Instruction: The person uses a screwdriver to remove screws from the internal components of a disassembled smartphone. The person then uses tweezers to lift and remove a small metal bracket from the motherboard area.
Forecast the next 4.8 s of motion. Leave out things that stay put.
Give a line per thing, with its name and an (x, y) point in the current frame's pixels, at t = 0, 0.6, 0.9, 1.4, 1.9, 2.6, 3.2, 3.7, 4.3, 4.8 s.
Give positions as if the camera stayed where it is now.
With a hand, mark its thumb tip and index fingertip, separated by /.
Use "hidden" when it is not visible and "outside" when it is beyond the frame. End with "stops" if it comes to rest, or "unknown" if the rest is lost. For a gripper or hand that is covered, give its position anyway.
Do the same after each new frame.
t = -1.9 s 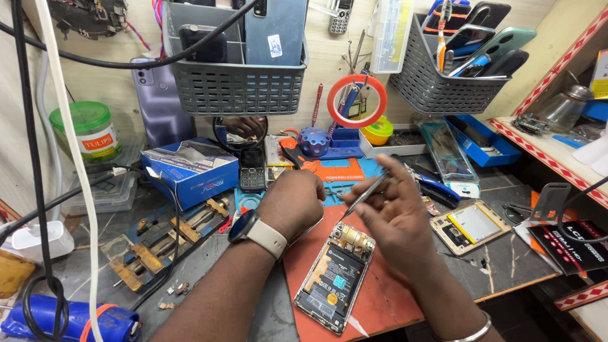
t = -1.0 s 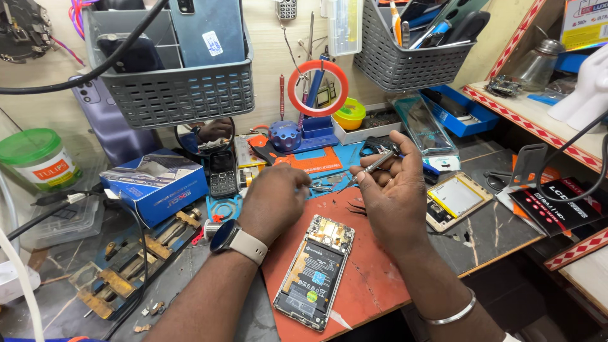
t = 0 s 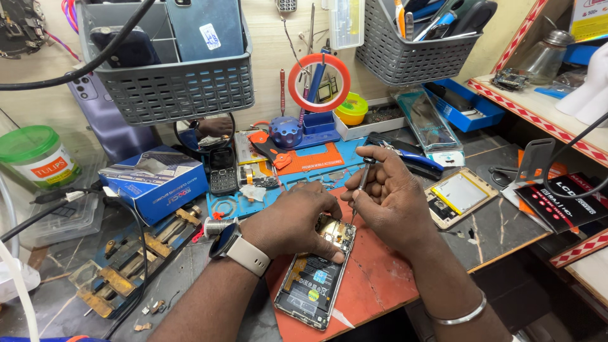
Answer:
silver precision screwdriver: (361, 187) (359, 188) (357, 190) (360, 191) (359, 204) (362, 200) (362, 198) (363, 198) (370, 199) (381, 189)
left hand: (337, 266)/(334, 223) (337, 267)/(333, 222) (337, 265)/(332, 219) (338, 261)/(334, 221) (338, 260)/(335, 223) (341, 257)/(337, 219) (342, 258)/(336, 221) (342, 258)/(337, 219) (342, 257)/(337, 216) (342, 215)/(336, 208)
right hand: (357, 195)/(359, 153) (356, 198)/(357, 153) (353, 203)/(349, 161) (359, 201)/(355, 158) (357, 207)/(353, 174) (359, 210)/(360, 171) (356, 216)/(361, 169) (356, 216)/(365, 166) (366, 215)/(377, 161) (366, 202)/(396, 158)

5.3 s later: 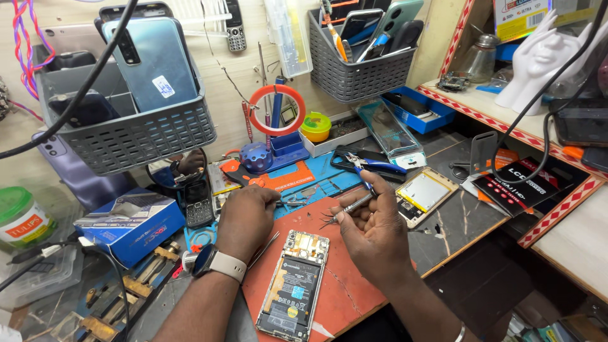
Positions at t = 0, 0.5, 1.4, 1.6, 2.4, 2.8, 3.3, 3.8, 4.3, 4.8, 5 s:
silver precision screwdriver: (353, 206) (359, 213) (345, 217) (346, 220) (350, 215) (351, 215) (346, 217) (348, 216) (351, 216) stops
opened smartphone with exposed black battery: (294, 286) (294, 286) (294, 286) (294, 286) (300, 289) (301, 288) (302, 289) (304, 289) stops
left hand: (271, 203)/(276, 197) (285, 204)/(288, 204) (317, 228)/(319, 223) (318, 230)/(320, 224) (328, 241)/(328, 235) (331, 244)/(330, 241) (329, 241)/(328, 236) (318, 229)/(320, 226) stops
right hand: (340, 216)/(361, 173) (352, 225)/(362, 179) (346, 225)/(345, 190) (347, 224)/(344, 194) (345, 225)/(348, 188) (349, 224)/(350, 184) (341, 237)/(344, 193) (349, 231)/(352, 187) (347, 225)/(351, 184) (346, 234)/(353, 183) (354, 229)/(357, 181)

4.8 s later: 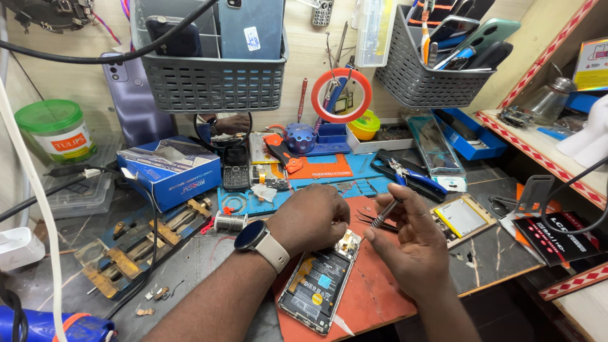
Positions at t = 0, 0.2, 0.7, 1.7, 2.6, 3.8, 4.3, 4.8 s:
silver precision screwdriver: (383, 216) (382, 218) (386, 218) (386, 217) (398, 213) (417, 251) (398, 276) (394, 276)
left hand: (337, 226)/(339, 226) (338, 227)/(340, 226) (340, 229)/(339, 228) (348, 241)/(345, 232) (355, 249)/(351, 236) (332, 204)/(329, 200) (343, 233)/(338, 229) (344, 234)/(339, 230)
right hand: (370, 237)/(393, 189) (379, 234)/(396, 188) (380, 229)/(401, 182) (374, 235)/(396, 189) (384, 223)/(421, 181) (397, 249)/(414, 242) (377, 266)/(385, 262) (373, 268)/(380, 264)

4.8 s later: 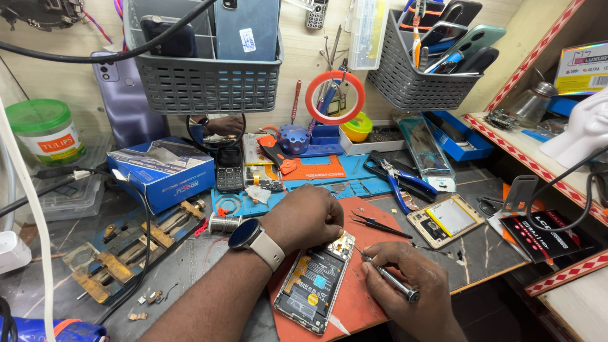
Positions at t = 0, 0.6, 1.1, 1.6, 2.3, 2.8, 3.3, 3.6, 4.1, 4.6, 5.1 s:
silver precision screwdriver: (388, 276) (387, 276) (389, 276) (396, 256) (396, 255) (409, 255) (385, 245) (384, 243) (379, 242) (386, 235) (390, 235)
opened smartphone with exposed black battery: (314, 279) (315, 279) (313, 279) (311, 279) (309, 280) (308, 280) (313, 279) (315, 276) (309, 268) (325, 260) (331, 260)
left hand: (337, 235)/(332, 231) (336, 231)/(334, 227) (336, 234)/(333, 228) (329, 239)/(328, 232) (325, 275)/(323, 233) (332, 285)/(329, 224) (342, 282)/(308, 222) (344, 282)/(307, 227) (331, 249)/(313, 233) (342, 238)/(336, 228) (350, 243)/(339, 226)
right hand: (366, 268)/(374, 264) (367, 270)/(372, 263) (369, 267)/(376, 265) (380, 256)/(385, 239) (380, 258)/(391, 238) (404, 241)/(396, 238) (364, 253)/(363, 239) (364, 251)/(363, 237) (357, 251)/(362, 236) (365, 249)/(366, 231) (370, 247)/(373, 230)

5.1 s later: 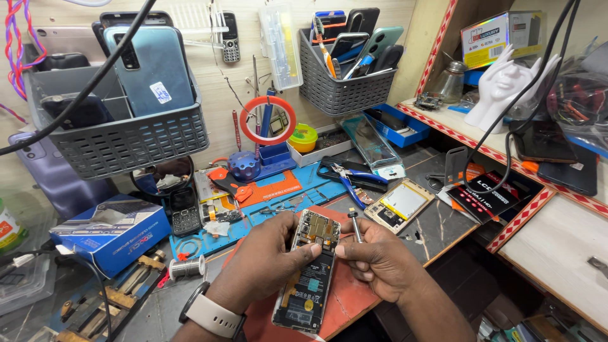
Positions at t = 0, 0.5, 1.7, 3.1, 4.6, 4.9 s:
silver precision screwdriver: (357, 232) (361, 230) (359, 239) (375, 242) (357, 242) (360, 244)
opened smartphone with exposed black battery: (308, 272) (311, 273) (280, 247) (283, 304) (289, 299) (288, 296)
left hand: (319, 251)/(308, 236) (320, 247)/(317, 233) (282, 216)/(285, 218) (301, 279)/(302, 278) (298, 281)/(314, 263) (297, 276)/(313, 260)
right hand: (341, 249)/(342, 231) (348, 246)/(347, 234) (335, 260)/(353, 245) (379, 235)/(369, 241) (356, 244)/(348, 245) (358, 242)/(345, 246)

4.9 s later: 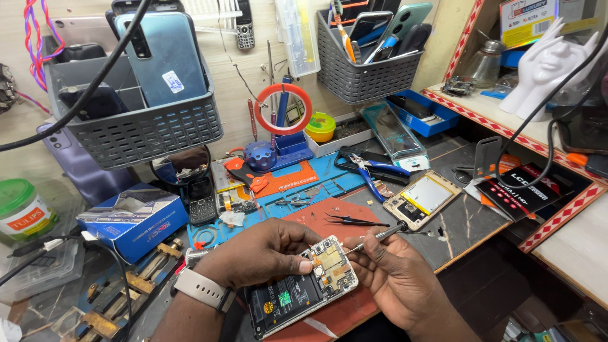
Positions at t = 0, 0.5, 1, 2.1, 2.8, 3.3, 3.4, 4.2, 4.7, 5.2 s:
silver precision screwdriver: (378, 237) (380, 238) (397, 228) (347, 232) (336, 228) (334, 225) (338, 222) (344, 221) (348, 224) (364, 217)
left hand: (312, 268)/(328, 252) (312, 267)/(329, 249) (313, 277)/(320, 257) (321, 279)/(323, 256) (321, 278)/(323, 259) (324, 276)/(327, 257) (324, 276)/(327, 257) (325, 277)/(326, 258) (326, 277)/(326, 258) (321, 280)/(318, 253)
right hand: (376, 236)/(363, 240) (377, 238)/(370, 238) (380, 230)/(384, 218) (342, 247)/(368, 198) (332, 241)/(335, 200) (331, 234)/(332, 197) (339, 231)/(339, 190) (335, 235)/(347, 190) (339, 240)/(357, 192) (356, 234)/(386, 182)

